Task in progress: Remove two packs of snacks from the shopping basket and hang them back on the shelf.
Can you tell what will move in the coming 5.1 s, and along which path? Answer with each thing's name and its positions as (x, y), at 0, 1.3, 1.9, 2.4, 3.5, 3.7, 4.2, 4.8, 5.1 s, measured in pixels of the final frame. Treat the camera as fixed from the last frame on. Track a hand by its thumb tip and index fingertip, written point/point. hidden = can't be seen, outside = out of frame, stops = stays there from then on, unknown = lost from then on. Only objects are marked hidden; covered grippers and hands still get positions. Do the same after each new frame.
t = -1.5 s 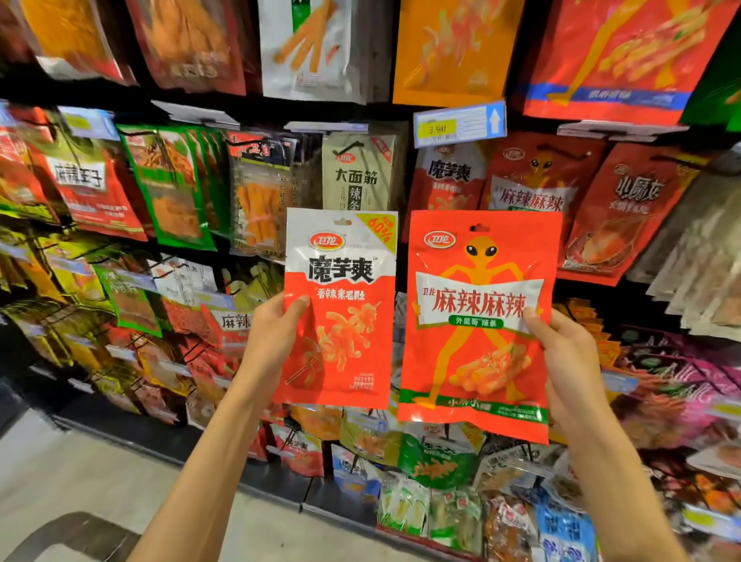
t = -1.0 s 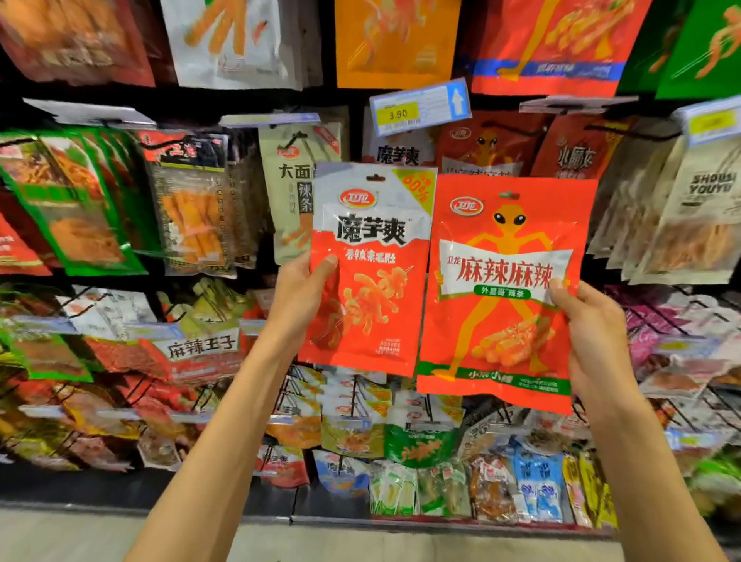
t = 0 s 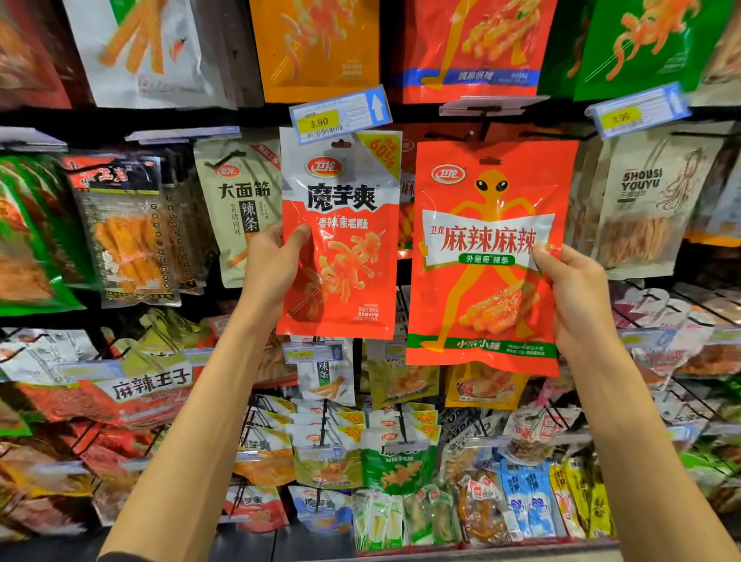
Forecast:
red and white konjac snack pack: (340, 234) (348, 220) (351, 217) (349, 209) (365, 199) (360, 197) (360, 197) hidden hidden
red snack pack with yellow alien: (486, 255) (446, 227) (450, 219) (436, 214) (422, 214) (427, 205) (427, 205) (427, 205) hidden
left hand: (307, 225)/(319, 229) (326, 214)/(334, 224) (327, 208)/(329, 221) (324, 199)/(325, 203) (346, 243)/(333, 238) (354, 257)/(342, 243) (527, 323)/(503, 288) outside outside
right hand: (534, 244)/(522, 245) (506, 214)/(494, 209) (508, 203)/(493, 203) (482, 198)/(480, 194) (475, 242)/(483, 245) (501, 263)/(506, 239) (730, 370)/outside outside unknown

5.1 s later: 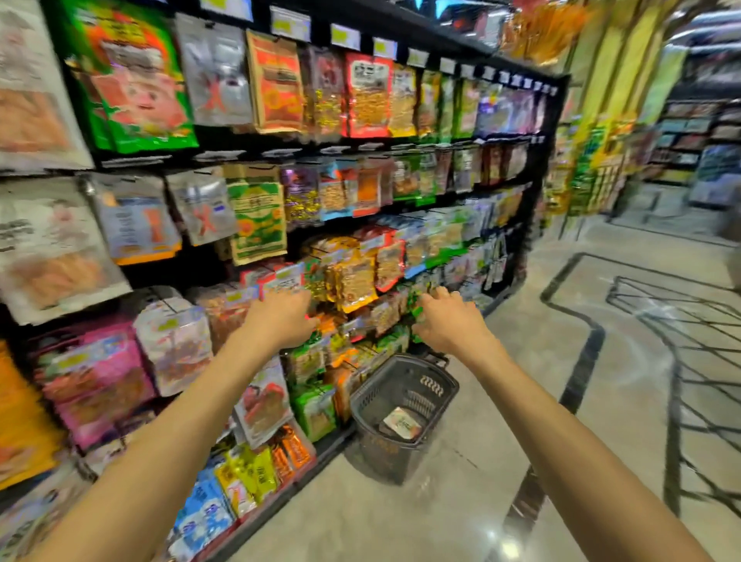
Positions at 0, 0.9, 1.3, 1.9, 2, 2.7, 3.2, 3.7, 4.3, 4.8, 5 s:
clear pack of orange spicy strips: hidden (383, 445) (383, 445) (383, 445) (383, 445) (383, 445) (382, 445) (383, 447) (388, 397) (411, 365) (432, 377)
pale green gluten strip pack: (403, 423) (403, 423) (403, 423) (403, 423) (403, 423) (403, 423) (407, 428) (406, 433) (411, 375) (414, 343) (424, 344)
left hand: (317, 319)/(305, 304) (413, 273)/(402, 264) (409, 275)/(397, 269) (405, 324)/(395, 328) (405, 338)/(396, 343) (387, 427)/(380, 433) (383, 442)/(369, 454) (387, 447)/(384, 450) (394, 401)/(394, 401) (420, 368)/(421, 365) (440, 373)/(436, 380)
right hand: (415, 321)/(424, 300) (471, 273)/(474, 264) (452, 273)/(451, 265) (432, 313)/(426, 310) (431, 325)/(424, 322) (416, 406)/(414, 406) (410, 428)/(412, 426) (411, 432)/(411, 430) (411, 375)/(414, 376) (414, 332)/(413, 337) (420, 331)/(415, 336)

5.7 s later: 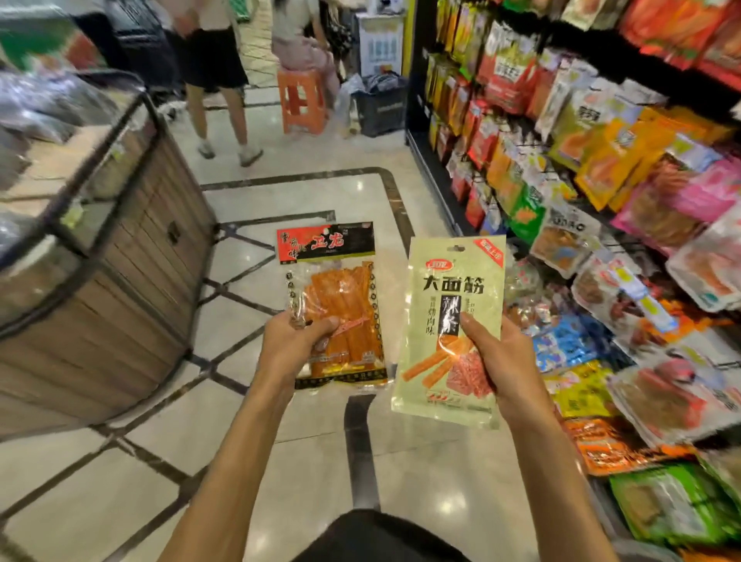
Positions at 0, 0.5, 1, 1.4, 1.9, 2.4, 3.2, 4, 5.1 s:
clear pack of orange spicy strips: (333, 306) (317, 174) (345, 92) (385, 52) (430, 17) outside outside outside outside
pale green gluten strip pack: (452, 329) (408, 198) (425, 111) (446, 72) (481, 38) (513, 12) outside outside outside
left hand: (335, 311)/(328, 306) (318, 182)/(314, 181) (347, 96)/(347, 100) (386, 56)/(385, 58) (430, 19)/(431, 23) outside outside outside outside
right hand: (459, 311)/(456, 303) (415, 184)/(413, 182) (432, 94)/(431, 92) (453, 56)/(455, 55) (487, 24)/(493, 24) outside/(524, 4) outside outside outside

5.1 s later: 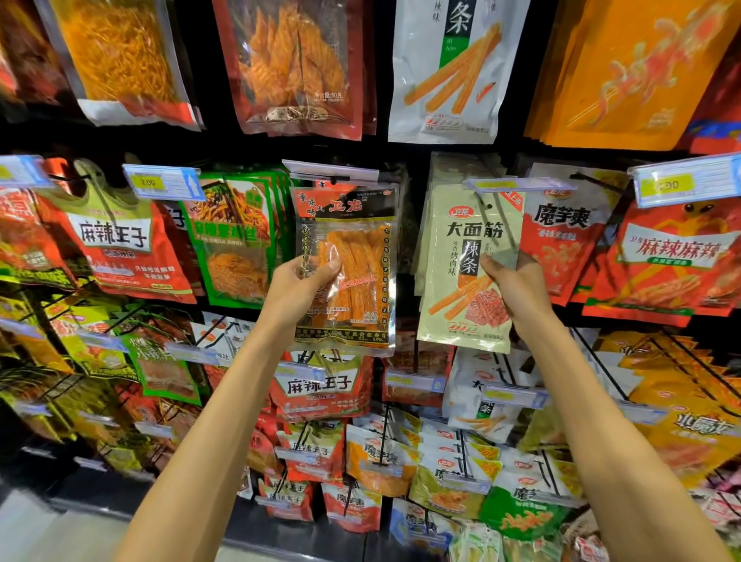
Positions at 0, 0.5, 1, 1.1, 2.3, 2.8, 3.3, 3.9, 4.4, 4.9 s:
clear pack of orange spicy strips: (345, 264) (355, 252) (352, 255) stops
pale green gluten strip pack: (469, 267) (469, 260) (467, 261) (465, 262) (462, 252) stops
left hand: (340, 258)/(335, 270) (352, 249)/(344, 249) (346, 258)/(339, 253) (343, 261)/(339, 257) (319, 258)/(296, 238) (327, 239)/(324, 228) (321, 211)/(334, 208) (334, 259)/(320, 240) (339, 264)/(321, 241) (332, 282)/(316, 252)
right hand: (481, 252)/(484, 246) (479, 254)/(481, 266) (474, 265)/(468, 279) (472, 276)/(474, 290) (376, 272)/(409, 255) (363, 245)/(395, 232) (374, 229)/(398, 229) (360, 266)/(393, 253) (357, 269)/(387, 254) (355, 279)/(382, 268)

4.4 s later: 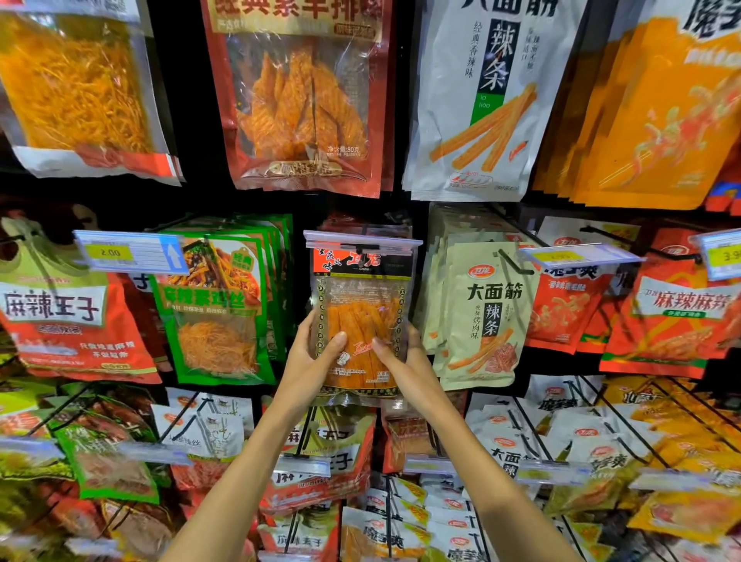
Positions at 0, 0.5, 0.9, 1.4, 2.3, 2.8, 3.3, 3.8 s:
left hand: (349, 333)/(322, 304) (343, 356)/(316, 317) (326, 376)/(301, 347) (449, 361)/(427, 336) (472, 260)/(467, 273) (457, 309)/(434, 298) (459, 307)/(437, 299) (464, 306)/(447, 301)
right hand: (370, 338)/(396, 315) (370, 351)/(393, 331) (413, 374)/(427, 345) (511, 375)/(524, 352) (522, 288)/(523, 288) (495, 332)/(498, 318) (492, 326)/(486, 319) (485, 334)/(485, 326)

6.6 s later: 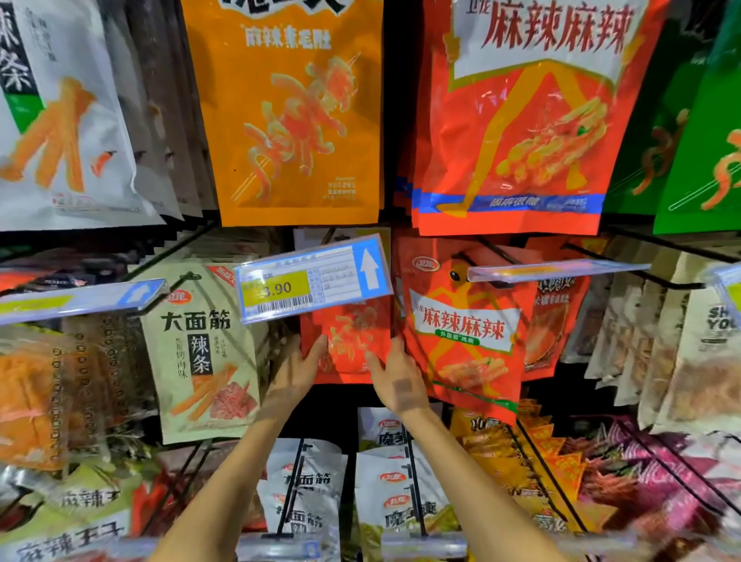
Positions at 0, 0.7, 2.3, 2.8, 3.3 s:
red snack pack with yellow alien: (463, 328) (463, 328) (451, 324) (443, 324) (435, 315)
left hand: (333, 329)/(313, 335) (328, 341)/(303, 340) (408, 338)/(381, 324) unknown
right hand: (369, 346)/(391, 339) (372, 356)/(394, 342) (516, 357)/(534, 349) (500, 310)/(505, 314) (475, 344)/(490, 335)

